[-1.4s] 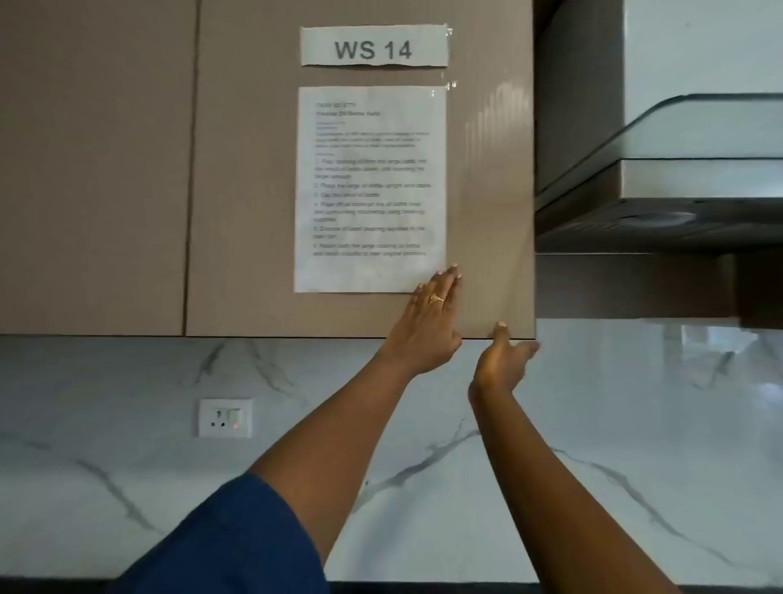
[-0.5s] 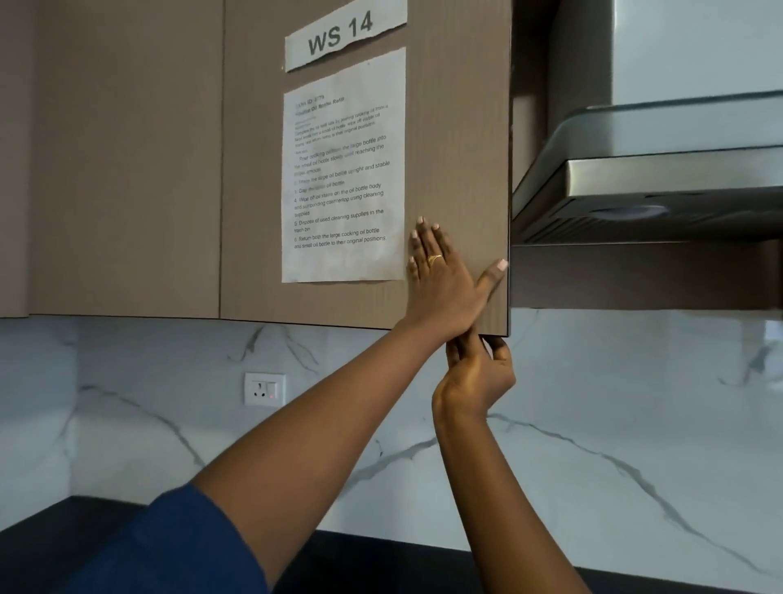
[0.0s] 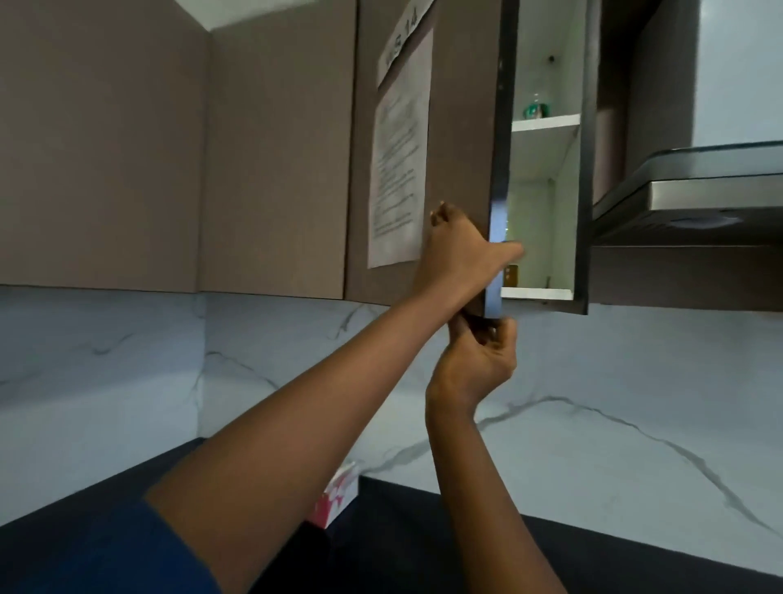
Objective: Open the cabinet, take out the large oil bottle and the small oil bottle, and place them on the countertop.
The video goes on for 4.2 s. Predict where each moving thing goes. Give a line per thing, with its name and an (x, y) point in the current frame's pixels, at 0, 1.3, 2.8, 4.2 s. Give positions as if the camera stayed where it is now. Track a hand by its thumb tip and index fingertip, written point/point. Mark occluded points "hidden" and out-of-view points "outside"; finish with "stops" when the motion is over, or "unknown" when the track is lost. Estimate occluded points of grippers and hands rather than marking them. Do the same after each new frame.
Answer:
brown cabinet door: (422, 149) (268, 147) (280, 205) (280, 205)
large plastic oil bottle: (510, 257) (510, 257) (510, 257) (494, 272)
small glass oil bottle: hidden (426, 268) (426, 268) (420, 301)
black dispenser cap: hidden (428, 244) (428, 244) (419, 263)
left hand: (515, 241)/(453, 206) (110, 217)/(66, 188) (449, 267)/(432, 261) (439, 303)/(427, 293)
right hand: (453, 308)/(471, 313) (141, 301)/(155, 264) (479, 238)/(522, 230) (469, 281)/(513, 268)

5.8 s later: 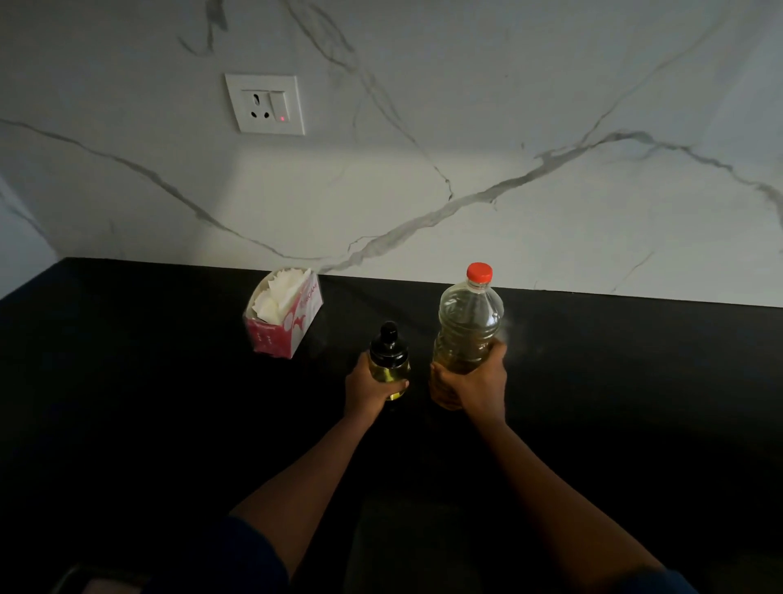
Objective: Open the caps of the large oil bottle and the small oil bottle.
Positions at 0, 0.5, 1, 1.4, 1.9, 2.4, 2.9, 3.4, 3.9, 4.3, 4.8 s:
large plastic oil bottle: (465, 343) (462, 342) (454, 302) stops
red bottle cap: (480, 272) (475, 273) (478, 274) (478, 272) (478, 271) (471, 253) (506, 225) (486, 379) (473, 431) stops
black dispenser cap: (389, 344) (383, 346) (379, 345) (376, 344) (376, 344) (376, 344) (376, 344) (376, 344) (376, 344) (376, 344) (376, 355)
left hand: (409, 384)/(381, 356) (407, 382)/(373, 357) (467, 339)/(390, 277) (512, 320)/(451, 278) (504, 313)/(454, 273) (495, 292)/(449, 256) (494, 275)/(438, 243) (458, 308)/(423, 269) (371, 373)/(338, 345) (392, 384)/(343, 349) (397, 378)/(372, 351)
right hand: (433, 368)/(481, 336) (435, 378)/(478, 338) (491, 243)/(499, 253) (463, 273)/(494, 274) (447, 255)/(491, 257) (444, 247)/(481, 241) (482, 240)/(496, 233) (489, 385)/(488, 364) (479, 446)/(469, 411) (401, 339)/(419, 353) (351, 340)/(376, 333)

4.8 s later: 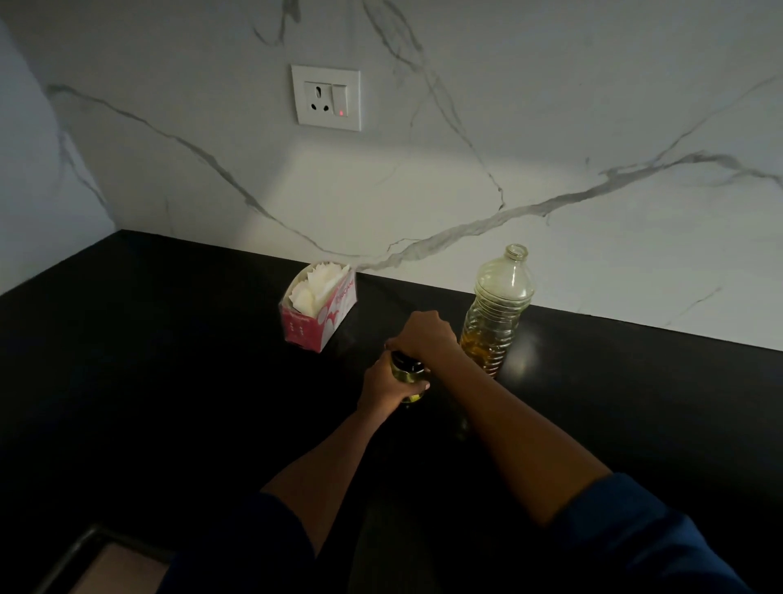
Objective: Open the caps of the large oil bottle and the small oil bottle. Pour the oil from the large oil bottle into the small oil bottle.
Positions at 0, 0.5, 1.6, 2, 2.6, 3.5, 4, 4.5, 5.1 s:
large plastic oil bottle: (495, 315) (495, 315) (495, 315) (495, 315) (495, 315) (495, 315) (495, 315) (492, 311) (461, 336)
small glass oil bottle: (410, 381) (410, 382) (395, 388) (393, 389) (383, 383) (370, 374) (370, 374) (369, 376) (370, 386)
black dispenser cap: (409, 360) (414, 359) (395, 359) (392, 357) (382, 350) (407, 361) stops
left hand: (427, 387)/(403, 356) (426, 390)/(405, 359) (412, 396)/(386, 359) (411, 399)/(388, 367) (398, 390)/(375, 362) (389, 388)/(357, 352) (389, 389)/(359, 357) (391, 390)/(359, 360) (389, 402)/(361, 370)
right hand: (385, 342)/(411, 337) (407, 371)/(390, 353) (359, 346)/(394, 330) (396, 375)/(370, 351) (367, 369)/(358, 336) (399, 383)/(406, 327) (445, 332)/(496, 308) (466, 299)/(524, 284) (430, 357)/(445, 298)

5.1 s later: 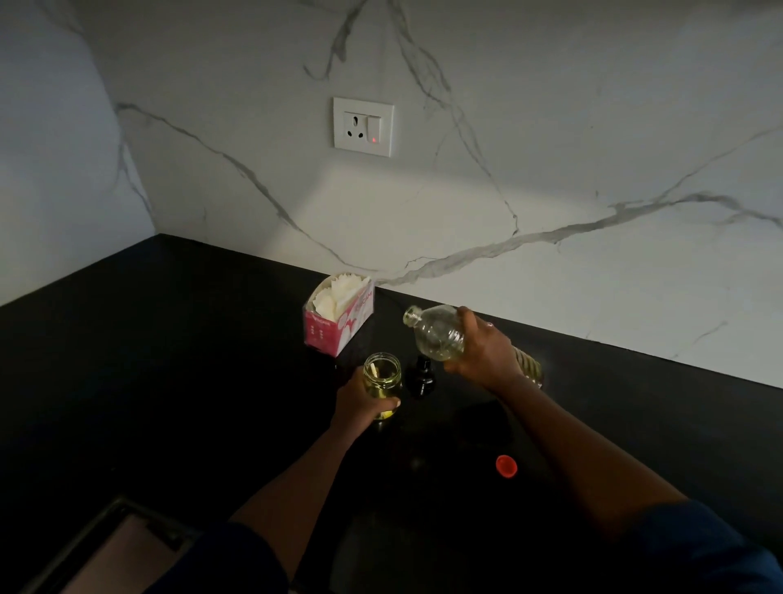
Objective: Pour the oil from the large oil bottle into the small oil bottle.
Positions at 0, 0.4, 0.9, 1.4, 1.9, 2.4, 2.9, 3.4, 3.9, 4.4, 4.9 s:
large plastic oil bottle: (472, 347) (477, 375) (477, 377) (476, 373) (477, 368) (476, 362) (477, 361) (475, 361) (476, 357) stops
right hand: (442, 364)/(459, 310) (440, 394)/(440, 330) (439, 395)/(434, 332) (440, 394)/(431, 331) (441, 392)/(429, 328) (441, 388)/(426, 327) (442, 388)/(427, 327) (442, 388)/(425, 325) (442, 384)/(424, 324) stops

